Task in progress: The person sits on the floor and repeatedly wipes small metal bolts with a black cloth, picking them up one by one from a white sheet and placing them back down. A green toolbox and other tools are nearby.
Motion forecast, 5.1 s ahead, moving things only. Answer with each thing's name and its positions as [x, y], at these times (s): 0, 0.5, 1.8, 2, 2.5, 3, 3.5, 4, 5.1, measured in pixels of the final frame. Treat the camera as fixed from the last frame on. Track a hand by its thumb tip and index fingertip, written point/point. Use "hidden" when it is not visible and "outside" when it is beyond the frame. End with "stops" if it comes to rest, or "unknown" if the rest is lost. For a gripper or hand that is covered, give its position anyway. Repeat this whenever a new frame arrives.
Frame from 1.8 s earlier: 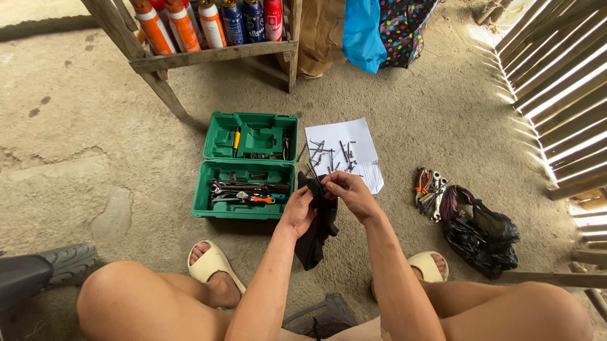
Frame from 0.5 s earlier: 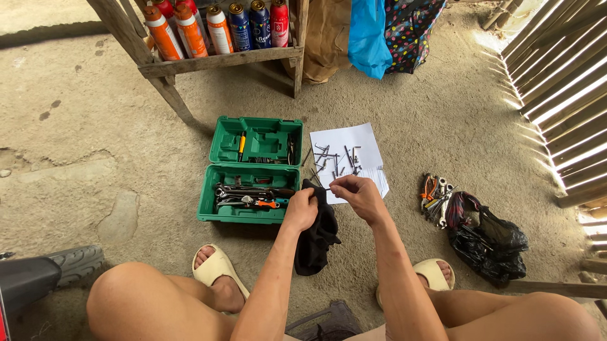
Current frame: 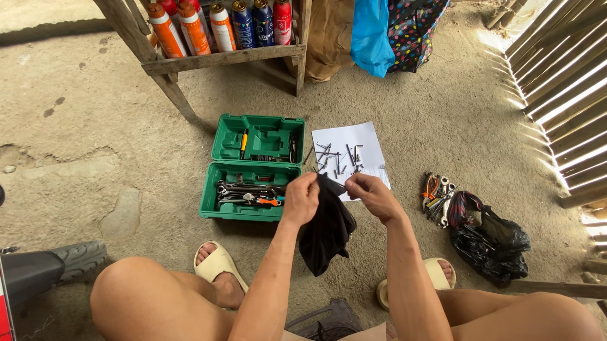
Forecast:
thin metal hex key: [344, 191] [351, 203] [328, 196] [329, 192] [317, 181] [337, 178] [321, 180] stops
left hand: [318, 180]/[317, 184] [335, 194]/[337, 190] [309, 183]/[313, 181] [315, 187]/[320, 186] [312, 181]/[311, 187] [323, 186]/[326, 184] [325, 195]/[330, 192] [301, 177]/[305, 174] [314, 181]/[317, 177]
right hand: [346, 183]/[347, 192] [347, 182]/[350, 184] [333, 202]/[331, 197] [331, 197]/[333, 180] [322, 193]/[323, 187] [344, 177]/[338, 173] [331, 184]/[331, 182] [332, 191]/[332, 194] [328, 187]/[329, 184]

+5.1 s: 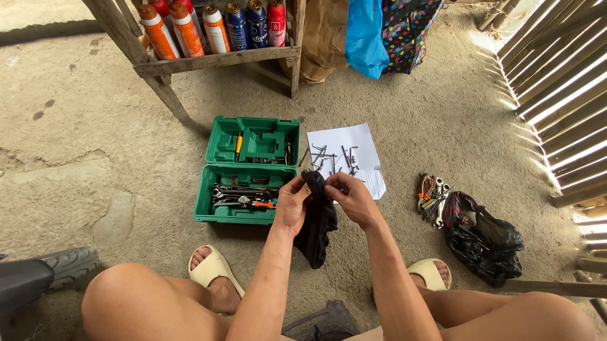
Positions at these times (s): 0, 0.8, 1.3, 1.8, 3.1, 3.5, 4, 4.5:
black cloth: [316, 220] [314, 214] [315, 213] [311, 211] [319, 215] [324, 220] [319, 212] [326, 213]
thin metal hex key: [321, 184] [319, 182] hidden hidden [327, 182] [339, 181] [340, 176] [332, 184]
left hand: [311, 183]/[314, 179] [310, 183]/[316, 182] [312, 185]/[318, 183] [305, 177]/[310, 178] [320, 192]/[328, 192] [330, 196]/[321, 206] [324, 188]/[320, 184] [326, 193]/[321, 195]
right hand: [326, 189]/[326, 186] [322, 186]/[320, 188] [323, 186]/[324, 191] [323, 190]/[326, 198] [333, 185]/[332, 172] [347, 176]/[348, 175] [347, 176]/[350, 175] [334, 185]/[335, 184]

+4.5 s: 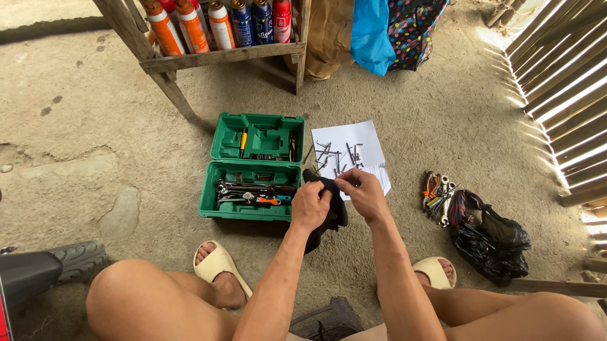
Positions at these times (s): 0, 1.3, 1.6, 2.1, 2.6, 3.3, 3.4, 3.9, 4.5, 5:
black cloth: [329, 210] [316, 218] stops
thin metal hex key: [335, 182] [293, 191] [273, 187] [266, 177] hidden hidden hidden hidden hidden hidden
long dark hex key: [317, 172] [317, 172] [317, 172] [317, 172] [317, 172] [317, 172] [317, 172] [316, 172] [332, 179] [339, 201]
left hand: [329, 191]/[324, 192] [281, 226]/[279, 221] [274, 222]/[272, 222] [277, 230]/[272, 230] [271, 228]/[271, 227] [304, 209]/[302, 205] [304, 211]/[304, 205] [309, 205]/[309, 201] [309, 214]/[304, 203] [320, 221]/[316, 227]
right hand: [337, 182]/[338, 182] [307, 182]/[306, 184] [285, 180]/[282, 182] [272, 174]/[272, 177] [284, 180]/[289, 177] [335, 191]/[342, 187] [335, 190]/[341, 187] [314, 195]/[320, 192] [337, 187]/[336, 185] [357, 203]/[359, 202]

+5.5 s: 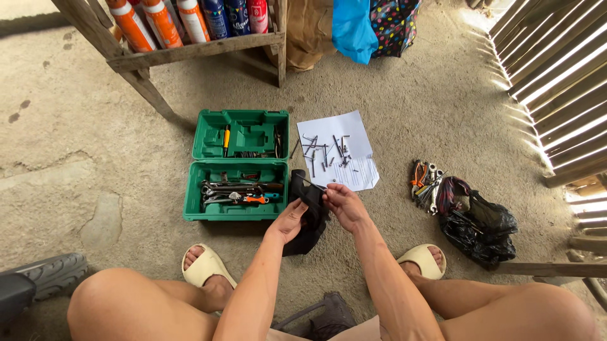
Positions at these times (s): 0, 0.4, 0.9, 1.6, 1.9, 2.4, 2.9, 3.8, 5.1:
black cloth: [307, 214] [309, 210] [306, 210] [297, 206] [306, 204] [296, 204] [296, 202] [308, 205] [312, 217]
long dark hex key: [313, 184] [311, 168] [298, 166] [311, 182] [315, 176] [308, 172] [311, 171] [314, 162] [337, 177]
left hand: [304, 203]/[312, 200] [308, 188]/[313, 182] [308, 181]/[312, 184] [282, 169]/[289, 167] [300, 176]/[307, 175] [282, 172]/[289, 169] [282, 168]/[290, 167] [312, 180]/[316, 180] [307, 202]/[306, 205]
right hand: [331, 192]/[330, 188] [335, 171]/[335, 171] [317, 176]/[316, 184] [318, 185]/[319, 190] [321, 178]/[320, 183] [325, 178]/[325, 183] [328, 179]/[329, 176] [324, 173]/[320, 185] [335, 173]/[335, 178]

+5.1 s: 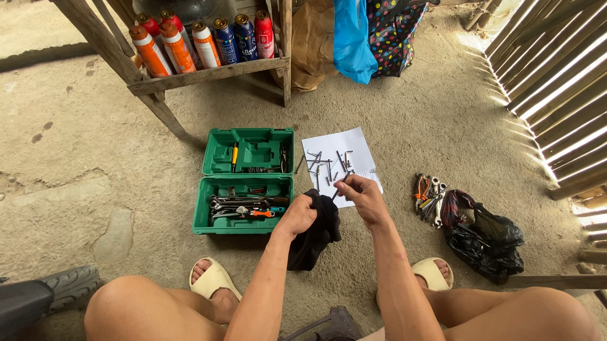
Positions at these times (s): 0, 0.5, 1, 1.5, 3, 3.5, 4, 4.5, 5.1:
black cloth: [318, 229] [318, 229] [320, 229] [319, 227] [316, 223] [311, 224] stops
long dark hex key: [340, 188] [340, 187] [333, 184] [344, 183] [334, 181] [340, 177] [320, 199] [327, 182] [328, 182]
left hand: [313, 215]/[312, 217] [313, 213]/[308, 214] [314, 214]/[317, 214] [314, 206]/[318, 198] [319, 199]/[322, 192] [310, 193]/[316, 190] [297, 193]/[304, 188] stops
right hand: [338, 185]/[338, 189] [336, 184]/[340, 190] [330, 186]/[330, 192] [344, 177]/[346, 188] [337, 175]/[333, 183] [329, 180]/[325, 182] [322, 208]/[321, 203] [339, 181]/[336, 177] [344, 179]/[341, 177]

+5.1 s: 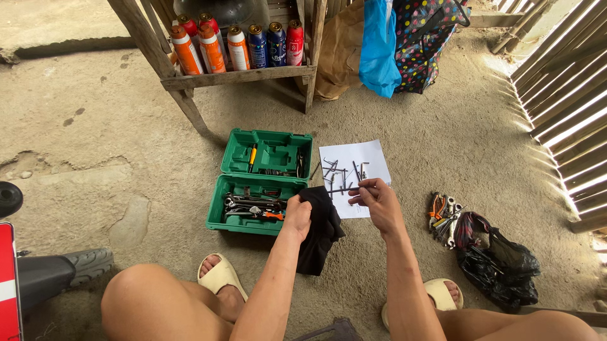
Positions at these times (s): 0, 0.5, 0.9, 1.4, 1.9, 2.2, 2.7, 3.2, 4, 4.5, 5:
long dark hex key: [345, 190] [343, 193] [346, 193] [341, 195] [342, 192] [346, 196] [345, 195] [362, 201] [332, 203] [332, 205] [334, 213]
left hand: [314, 203]/[321, 195] [313, 203]/[321, 198] [319, 207]/[325, 203] [311, 203]/[317, 197] [314, 205]/[319, 200] [320, 212]/[324, 210] [320, 211]/[325, 203] [325, 221]/[330, 220] [316, 206]/[321, 208] [311, 206]/[317, 205] [306, 240]/[304, 235]
right hand: [361, 189]/[358, 186] [359, 183]/[352, 196] [362, 181]/[356, 189] [354, 186]/[352, 196] [357, 182]/[353, 188] [362, 179]/[355, 183] [359, 180]/[355, 185] [373, 177]/[369, 183] [333, 206]/[334, 208] [334, 210]/[334, 213] [334, 212]/[333, 216]

